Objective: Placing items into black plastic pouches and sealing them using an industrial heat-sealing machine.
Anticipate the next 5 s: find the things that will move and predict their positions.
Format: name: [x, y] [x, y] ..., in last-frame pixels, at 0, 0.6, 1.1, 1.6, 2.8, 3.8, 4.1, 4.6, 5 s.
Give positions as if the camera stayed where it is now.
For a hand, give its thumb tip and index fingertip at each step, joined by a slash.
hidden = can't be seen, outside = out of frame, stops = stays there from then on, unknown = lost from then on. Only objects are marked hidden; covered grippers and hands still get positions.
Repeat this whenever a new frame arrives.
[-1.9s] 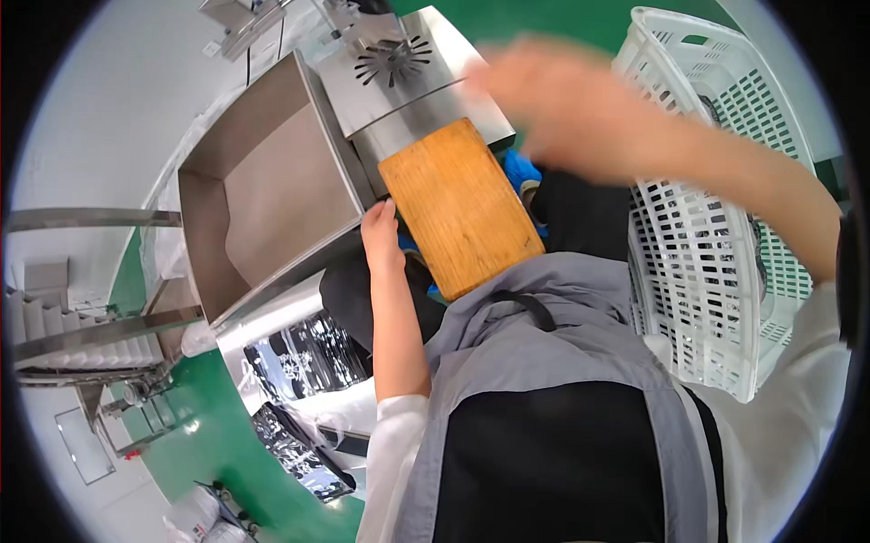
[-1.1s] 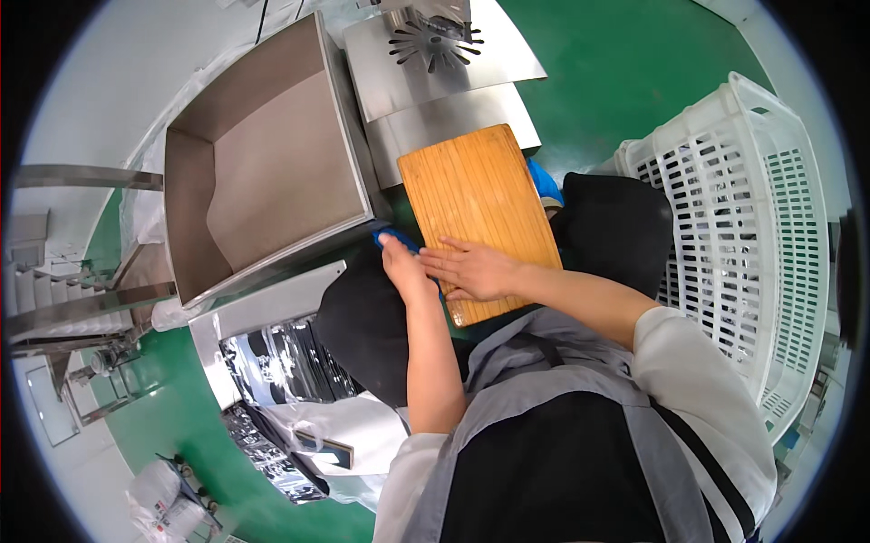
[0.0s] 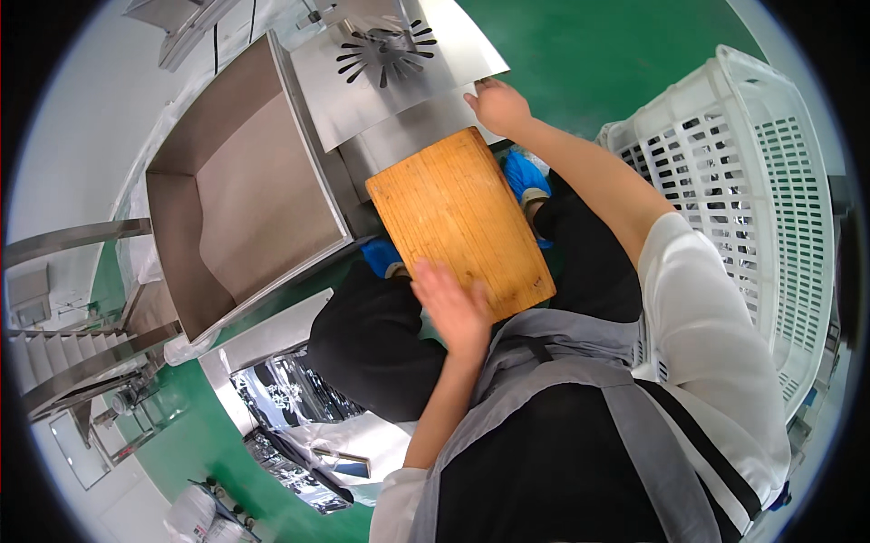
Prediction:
black plastic pouch: hidden hidden hidden hidden [275, 394] [284, 389] [216, 355] [247, 236] [287, 232]
left hand: [480, 281]/[440, 262] [507, 189]/[446, 176] [479, 144]/[428, 123] [498, 128]/[489, 99] [203, 238]/[217, 228] [295, 396]/[304, 398] [203, 385]/[217, 386] [276, 221]/[283, 234] [344, 177]/[343, 202]
right hand: [465, 102]/[475, 98] [482, 125]/[467, 129] [534, 105]/[517, 104] [546, 163]/[551, 149] [150, 216]/[152, 214] [237, 294]/[241, 293] [206, 366]/[193, 349] [304, 250]/[255, 223] [349, 183]/[344, 172]

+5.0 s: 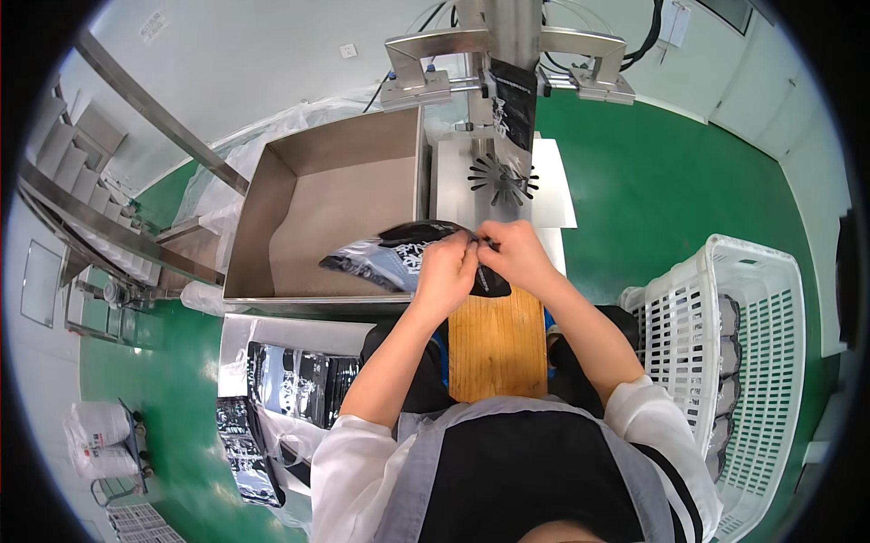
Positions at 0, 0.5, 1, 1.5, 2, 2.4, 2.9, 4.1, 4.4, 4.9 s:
black plastic pouch: [408, 258] [439, 264] [447, 271] [463, 282] [423, 261] [422, 242] [497, 268] [505, 254] [539, 234] [556, 260]
left hand: [476, 243]/[467, 257] [471, 253]/[466, 265] [455, 252]/[457, 254] [461, 268]/[464, 270] [461, 272]/[456, 279] [453, 262]/[451, 263] [553, 345]/[551, 337] [439, 200]/[448, 216] [481, 202]/[478, 221] [441, 127]/[446, 128]
right hand: [480, 248]/[477, 240] [480, 260]/[491, 263] [468, 262]/[469, 258] [469, 268]/[471, 268] [478, 272]/[484, 267] [485, 270]/[487, 265] [450, 269]/[456, 251] [589, 291]/[577, 284] [601, 268]/[602, 257] [551, 191]/[560, 167]

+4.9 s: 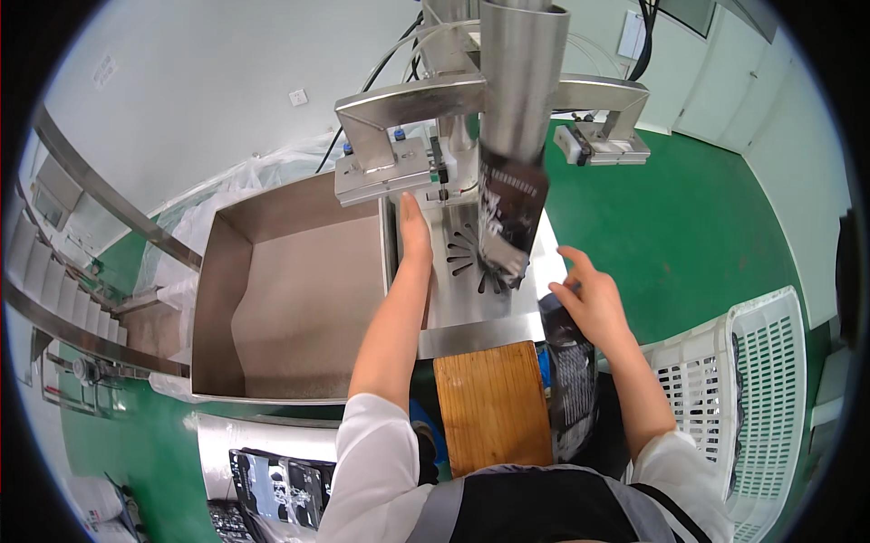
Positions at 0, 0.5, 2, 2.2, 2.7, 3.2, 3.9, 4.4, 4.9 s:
black plastic pouch: [510, 217] [505, 239] [508, 411] [508, 411] [508, 411] [508, 411] [508, 411] [508, 411] [514, 421]
black plastic pouch: [571, 373] [560, 355] [612, 353] [606, 335] [541, 233] [508, 183] [515, 189] stops
left hand: [410, 198]/[414, 194] [516, 295]/[469, 245] [499, 170]/[526, 147] [486, 214]/[499, 185] [484, 189]/[484, 201] [443, 228]/[436, 208] [511, 296]/[514, 278] [354, 309]/[348, 279] [511, 447]/[460, 410]
right hand: [556, 284]/[565, 251] [511, 231]/[525, 239] [566, 271]/[566, 267] [556, 244]/[551, 233] [566, 178]/[568, 156] [523, 200]/[533, 214] [554, 265]/[552, 279] [528, 355]/[510, 320] [484, 313]/[468, 325]

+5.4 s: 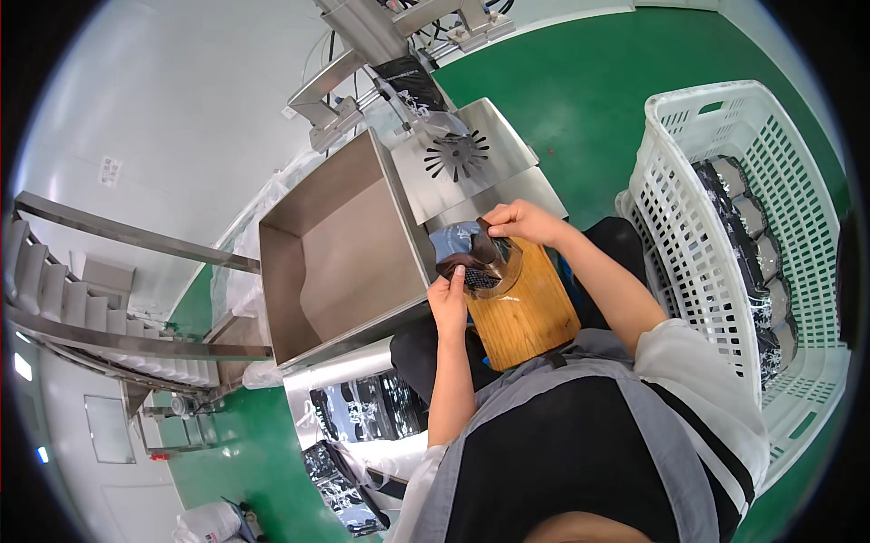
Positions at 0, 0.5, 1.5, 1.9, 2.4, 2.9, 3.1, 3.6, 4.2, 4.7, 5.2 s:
black plastic pouch: [474, 257] [481, 252] [484, 253] [473, 272] [493, 280] [465, 159] [541, 109] [687, 136] [824, 295] [741, 320] [771, 315]
left hand: [460, 269]/[466, 265] [456, 289]/[459, 284] [466, 279]/[467, 285] [434, 273]/[432, 278] [433, 261]/[431, 268] [414, 213]/[418, 167] [447, 103]/[488, 80] [708, 126]/[714, 107] [586, 148]/[591, 150] [427, 235]/[432, 232] [409, 247]/[418, 247]
right hand: [494, 233]/[483, 230] [499, 198]/[503, 217] [483, 199]/[489, 212] [503, 252]/[518, 256] [530, 286]/[541, 279] [395, 48]/[425, 58] outside [735, 42]/[745, 62] unknown

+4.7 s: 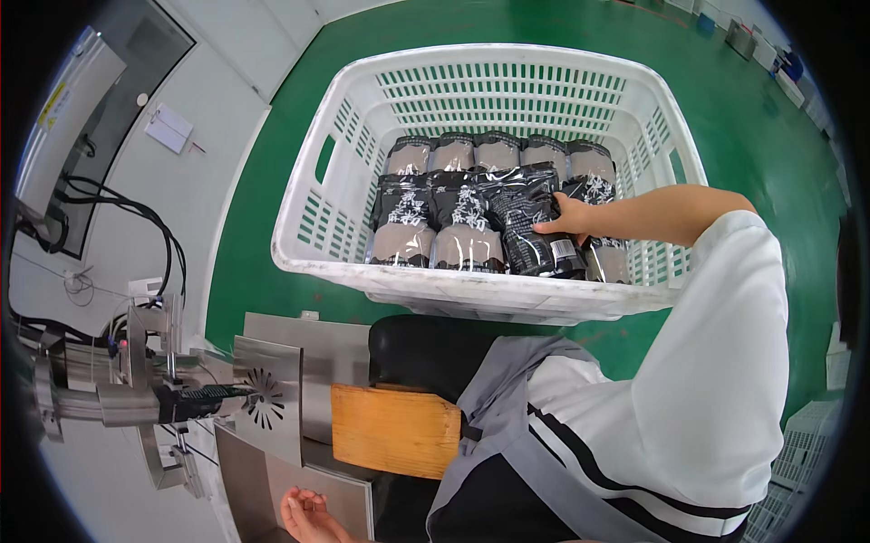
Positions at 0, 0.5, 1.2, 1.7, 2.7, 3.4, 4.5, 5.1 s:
black plastic pouch: [533, 228] [542, 199] hidden hidden hidden hidden hidden hidden
black plastic pouch: hidden hidden outside outside outside [305, 521] [339, 458] [311, 468]
left hand: [292, 498]/[293, 490] [298, 508]/[303, 501] outside outside [321, 521]/[329, 527] [320, 486]/[330, 495] [292, 472]/[308, 477] [290, 479]/[307, 474]
right hand: [539, 223]/[556, 197] [572, 210]/[583, 215] [460, 124]/[457, 128] [263, 376]/[260, 376] [320, 500]/[303, 507] [322, 477]/[307, 484] [345, 476]/[299, 467] [337, 440]/[324, 446]

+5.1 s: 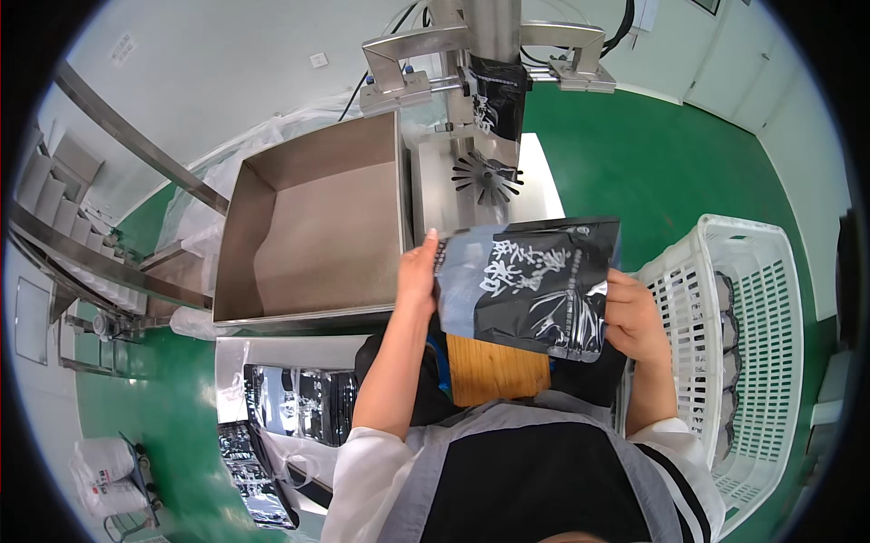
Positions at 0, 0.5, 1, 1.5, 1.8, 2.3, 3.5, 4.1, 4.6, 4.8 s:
black plastic pouch: [496, 109] [496, 109] [491, 128] [497, 186] [496, 295] [501, 284] stops
black plastic pouch: [526, 286] [589, 255] [541, 230] [581, 310] [580, 383] [592, 252] [516, 117] [496, 119] stops
left hand: [432, 231]/[445, 252] [425, 140]/[432, 154] [456, 162]/[435, 147] [516, 266]/[470, 228] [507, 332]/[489, 296] [509, 120]/[477, 87] [472, 113]/[476, 109] [410, 135]/[411, 133] [481, 237]/[480, 221] [455, 272]/[455, 262]
right hand: [593, 324]/[587, 312] [649, 221]/[635, 216] [511, 154]/[521, 146] [511, 232]/[529, 238] [520, 334]/[526, 330] [562, 175]/[569, 178] [526, 131]/[538, 123] [511, 136]/[526, 150] [517, 208]/[501, 197] [499, 275]/[467, 249]

